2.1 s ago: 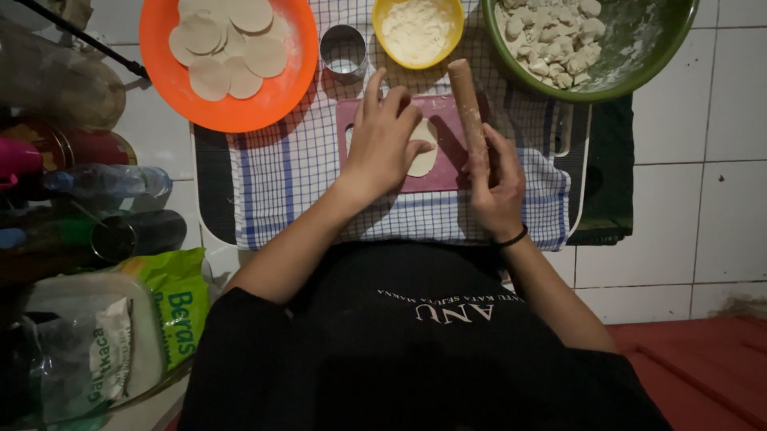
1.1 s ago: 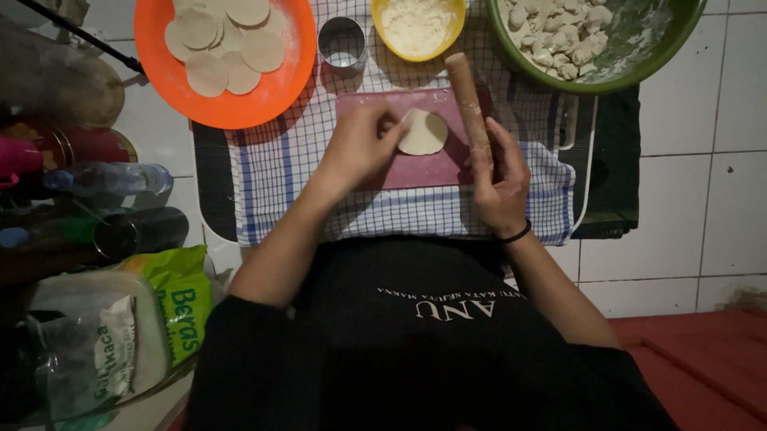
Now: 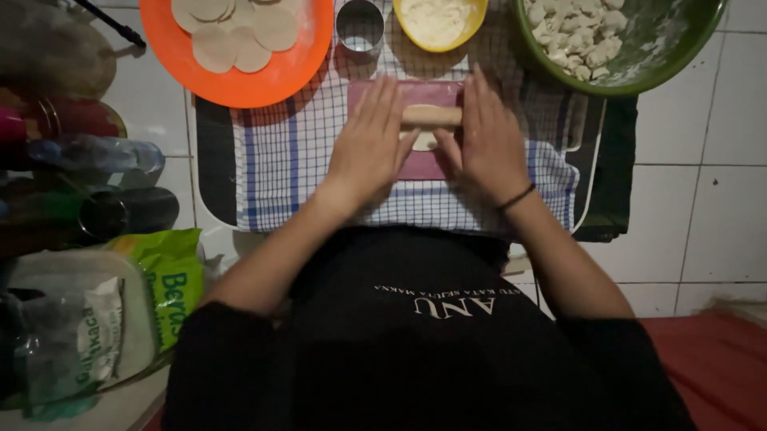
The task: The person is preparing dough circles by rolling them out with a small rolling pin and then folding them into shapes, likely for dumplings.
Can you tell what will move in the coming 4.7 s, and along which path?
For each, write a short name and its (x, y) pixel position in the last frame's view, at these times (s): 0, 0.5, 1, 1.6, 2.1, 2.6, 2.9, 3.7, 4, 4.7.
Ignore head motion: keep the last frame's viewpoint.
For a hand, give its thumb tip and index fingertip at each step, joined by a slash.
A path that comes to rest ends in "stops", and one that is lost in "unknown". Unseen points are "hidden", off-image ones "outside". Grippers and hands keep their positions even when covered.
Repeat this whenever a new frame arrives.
wooden rolling pin: (429, 116) (428, 136) (430, 125) (429, 110) (437, 104) (438, 96) (451, 95) (432, 114) stops
flattened dough piece: (423, 127) (424, 150) (425, 140) (421, 130) stops
pink cutting board: (419, 129) (421, 151) (421, 144) (419, 131) (425, 135) stops
yellow flour bowl: (440, 10) (440, 10) (440, 10) (440, 10) (443, 15) outside outside (440, 16) stops
left hand: (419, 131)/(398, 87) (419, 159)/(403, 105) (418, 145)/(406, 92) (414, 119)/(402, 74) (439, 0)/outside outside outside (349, 179)/(328, 137) (324, 166)/(306, 132) (286, 87)/(276, 69)
right hand: (436, 127)/(471, 74) (427, 156)/(464, 95) (432, 139)/(461, 85) (451, 119)/(473, 65) (448, 94)/(463, 79) (448, 79)/(466, 34) (478, 101)/(501, 48) (490, 180)/(524, 153) (498, 165)/(519, 133) (442, 140)/(451, 106)

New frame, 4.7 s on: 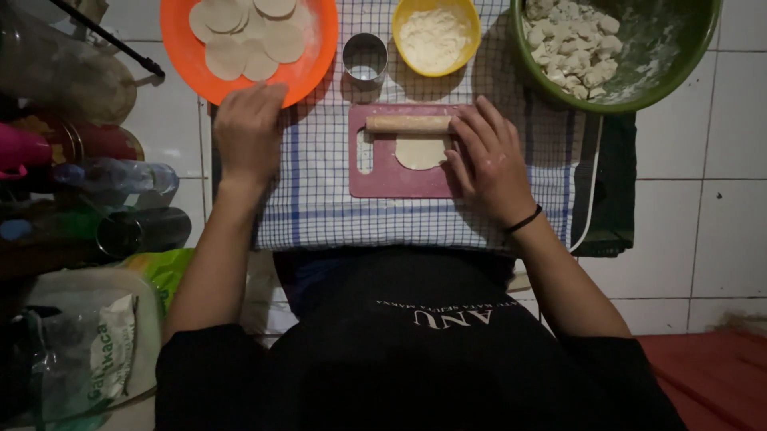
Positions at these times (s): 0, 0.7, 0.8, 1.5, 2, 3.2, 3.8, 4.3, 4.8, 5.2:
wooden rolling pin: (431, 125) (434, 121) (434, 122) (432, 138) (430, 156) (433, 165) stops
yellow flour bowl: (436, 34) (436, 34) (436, 34) (436, 34) (436, 34) (436, 34) (436, 34) (436, 34) (451, 30) (457, 64)
orange plate of dough circles: (249, 30) (264, 44) stops
left hand: (293, 103)/(284, 87) (289, 112)/(292, 102) (291, 115)/(292, 102) (413, 149)/(404, 107) (414, 192)/(398, 145) (416, 211)/(410, 162) (423, 214)/(416, 163) (432, 103)/(426, 36) (448, 65)/outside (436, 122)/(469, 16)
right hand: (444, 151)/(452, 118) (445, 149)/(452, 110) (448, 148)/(453, 109) (443, 157)/(450, 108) (426, 205)/(459, 140) (430, 217)/(456, 155) (427, 218)/(463, 154) (427, 204)/(463, 145) stops

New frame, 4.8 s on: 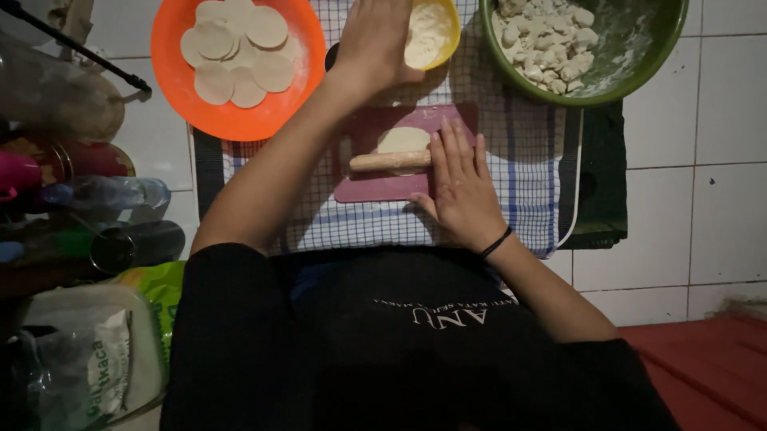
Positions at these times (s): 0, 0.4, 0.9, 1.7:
yellow flour bowl: (418, 29) (425, 60) (425, 56) (426, 41)
round metal cutter: (343, 60) (343, 60) (355, 53) (353, 39)
left hand: (419, 62)/outside (410, 116)/(430, 13) (358, 72)/(360, 0) (409, 77)/(409, 74)

